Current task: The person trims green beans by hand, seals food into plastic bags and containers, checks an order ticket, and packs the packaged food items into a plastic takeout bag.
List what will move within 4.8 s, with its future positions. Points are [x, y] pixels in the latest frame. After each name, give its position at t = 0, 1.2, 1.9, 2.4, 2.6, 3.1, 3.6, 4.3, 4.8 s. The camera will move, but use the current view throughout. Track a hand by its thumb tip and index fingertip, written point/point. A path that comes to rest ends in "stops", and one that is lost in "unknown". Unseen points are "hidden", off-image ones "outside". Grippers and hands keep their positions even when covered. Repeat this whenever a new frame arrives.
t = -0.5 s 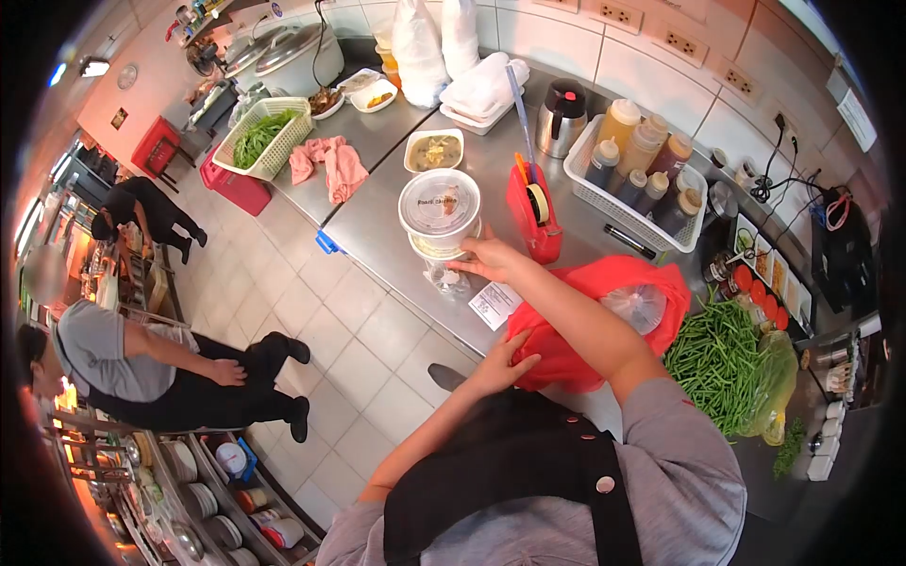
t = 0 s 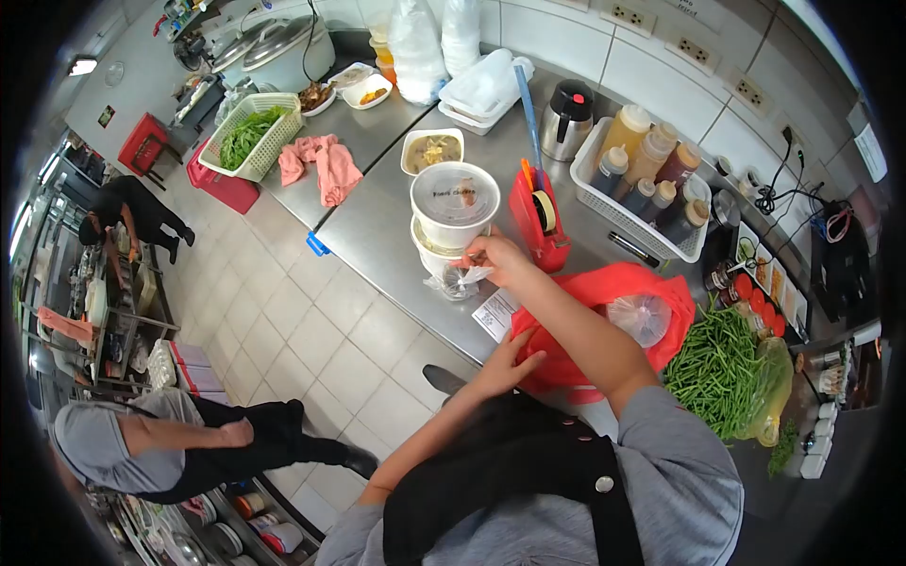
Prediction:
red plastic takeout bag: [602, 333] [595, 329] [607, 336] [680, 345] [665, 340] [718, 440] [701, 507] [737, 564] [846, 438]
stacked white lidded food containers: [454, 209] [591, 284] [629, 280] [639, 303] [622, 304] hidden hidden hidden hidden
white paper order ticket: [497, 314] [497, 314] [641, 308] hidden hidden hidden hidden hidden hidden
small clear sauce bag: [456, 282] [588, 331] hidden hidden hidden hidden hidden hidden hidden
left hand: [542, 356]/[534, 326] [543, 288]/[530, 232] [631, 322]/[631, 290] [604, 353]/[629, 291] [516, 305]/[520, 261] [719, 321]/[744, 324] [674, 434]/[686, 356] unknown
right hand: [471, 250]/[470, 220] [588, 323]/[597, 294] [680, 316]/[688, 313] [783, 272]/[774, 268] [781, 241]/[773, 226] [800, 331]/[818, 245] [748, 562]/[768, 563] [764, 543]/[786, 529] unknown

